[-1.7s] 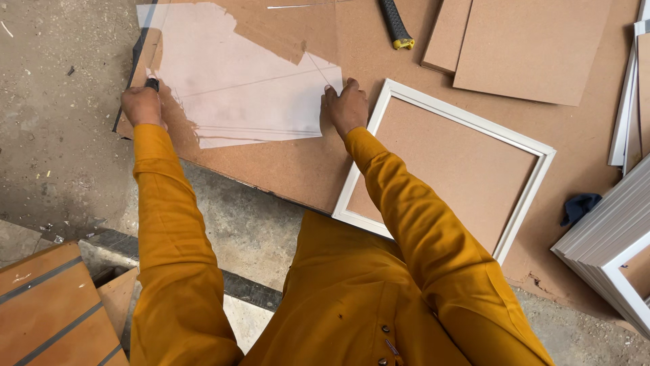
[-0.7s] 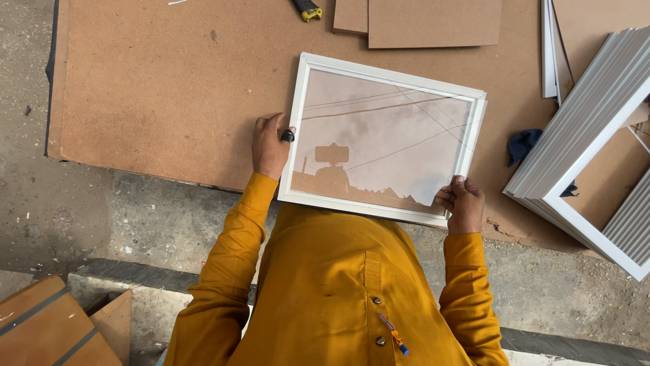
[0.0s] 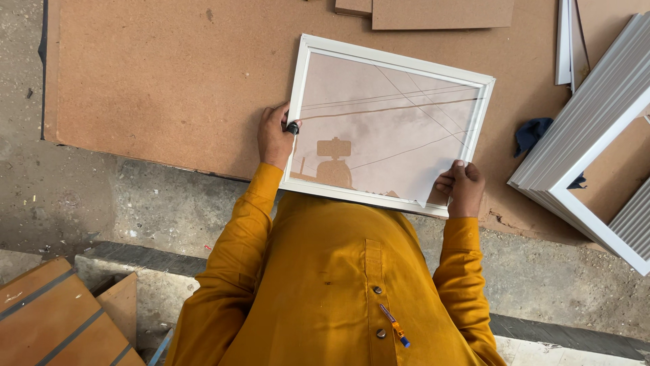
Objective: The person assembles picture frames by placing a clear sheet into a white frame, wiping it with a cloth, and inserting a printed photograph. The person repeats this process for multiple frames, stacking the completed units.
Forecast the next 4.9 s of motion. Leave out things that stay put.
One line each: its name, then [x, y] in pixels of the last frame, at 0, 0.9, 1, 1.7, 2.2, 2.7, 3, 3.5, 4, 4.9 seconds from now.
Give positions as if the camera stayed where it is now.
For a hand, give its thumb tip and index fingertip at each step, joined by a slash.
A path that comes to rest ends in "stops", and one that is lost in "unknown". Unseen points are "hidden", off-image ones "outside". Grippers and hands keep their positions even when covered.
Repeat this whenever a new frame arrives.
clear glass sheet: [384, 127] [375, 129] [370, 132] stops
dark blue cloth: [532, 134] [532, 134] [532, 134] [572, 183] [470, 113] [437, 182] [370, 176] [320, 83] [368, 87] [398, 199]
left hand: [301, 119]/[292, 98] [299, 125]/[284, 99] [296, 134]/[277, 107] [292, 155]/[275, 130] [284, 152]/[270, 130] [279, 169]/[272, 142] [283, 171]/[278, 143] [285, 175]/[280, 149] [297, 158]/[269, 105] [298, 157]/[269, 106]
right hand: [458, 160]/[451, 165] [461, 163]/[463, 148] [473, 164]/[476, 151] [531, 126]/[544, 111] [499, 111]/[500, 100] [435, 207]/[437, 189] [365, 215]/[358, 184] [296, 120]/[306, 77] [343, 112]/[360, 78] [383, 232]/[372, 205]

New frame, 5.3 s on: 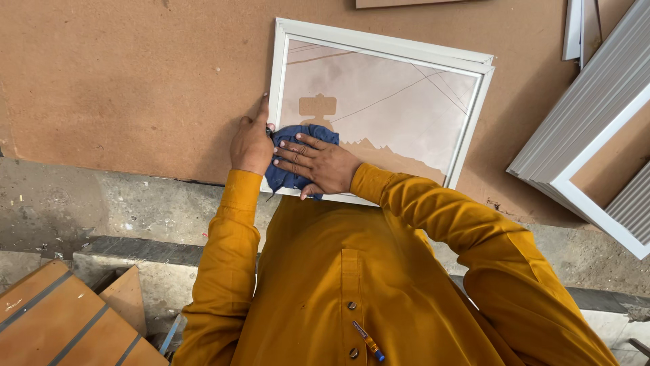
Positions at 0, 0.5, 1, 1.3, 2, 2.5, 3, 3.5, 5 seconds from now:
dark blue cloth: [300, 156] [351, 70] [376, 133] [375, 192] [496, 137] stops
stack of white frames: [599, 142] [599, 142] [599, 142] [599, 142] [599, 142] [616, 129] [604, 122] [643, 128] outside
left hand: [260, 131]/[263, 93] [260, 128]/[262, 96] [260, 120]/[257, 91] [264, 116]/[257, 90] [304, 93]/[296, 64] [567, 128]/[552, 95] [579, 112]/[551, 83] [632, 124]/[611, 83] outside
right hand: [301, 199]/[278, 159] [335, 105]/[342, 61] [361, 166]/[366, 130] [394, 174]/[385, 176] [645, 112]/outside outside outside/[643, 174] outside outside

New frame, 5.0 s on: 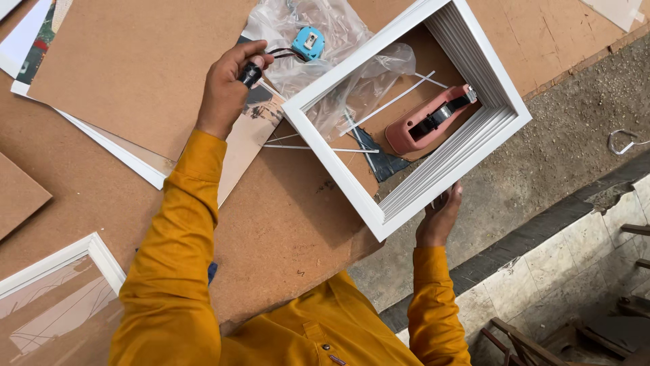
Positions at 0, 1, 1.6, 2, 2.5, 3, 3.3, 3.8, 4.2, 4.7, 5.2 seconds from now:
stack of white frames: [406, 117] [392, 123] stops
printed photograph: [244, 137] [233, 117] [230, 123] [194, 188] outside outside outside outside [34, 365] [58, 321] [50, 326]
left hand: [257, 70]/[263, 54] [97, 344]/[104, 332] [142, 331]/[151, 321] outside/[126, 355] outside outside outside outside outside outside outside
right hand: [462, 190]/[462, 178] [256, 122]/[266, 130] [262, 134]/[271, 145] [245, 172]/[238, 174] outside outside outside outside [96, 283]/[71, 303] [149, 291]/[135, 283] [129, 324]/[119, 284]

